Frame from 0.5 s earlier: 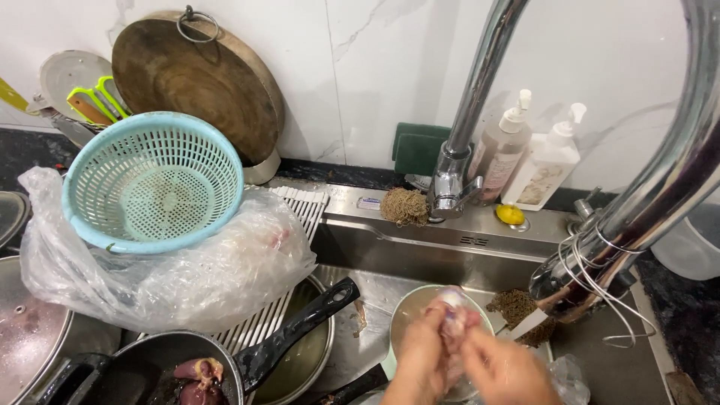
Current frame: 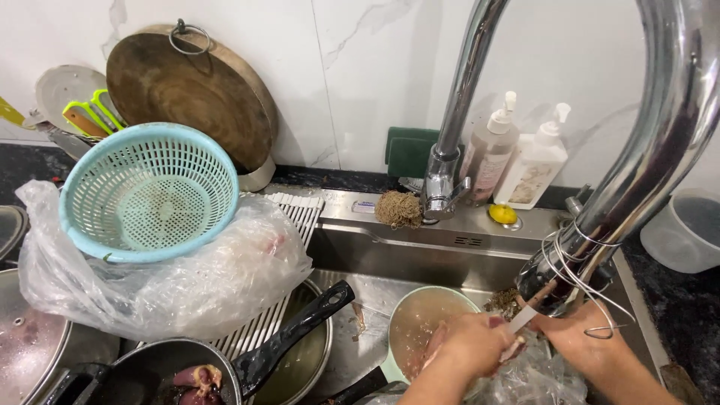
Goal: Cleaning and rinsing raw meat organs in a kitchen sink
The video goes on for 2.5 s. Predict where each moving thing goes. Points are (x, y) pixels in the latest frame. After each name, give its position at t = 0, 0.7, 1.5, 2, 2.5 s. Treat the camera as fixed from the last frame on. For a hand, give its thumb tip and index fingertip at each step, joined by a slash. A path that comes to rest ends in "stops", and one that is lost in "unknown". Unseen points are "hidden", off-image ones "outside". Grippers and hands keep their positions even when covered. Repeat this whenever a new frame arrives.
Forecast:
small piece of raw organ meat: (503, 335) (514, 307) hidden hidden hidden
large pale pink piece of raw chicken: (431, 343) (431, 343) (431, 343) (431, 343) (440, 357)
chrome faucet lever: (459, 190) (437, 190) stops
left hand: (520, 328)/(514, 331) (530, 302)/(509, 299) (463, 379)/(464, 349) (249, 365)/(247, 364) (255, 354)/(259, 329)
right hand: (529, 297)/(533, 297) (434, 196)/(456, 206) (483, 280)/(475, 259) (509, 342)/(502, 337) (430, 370)/(447, 367)

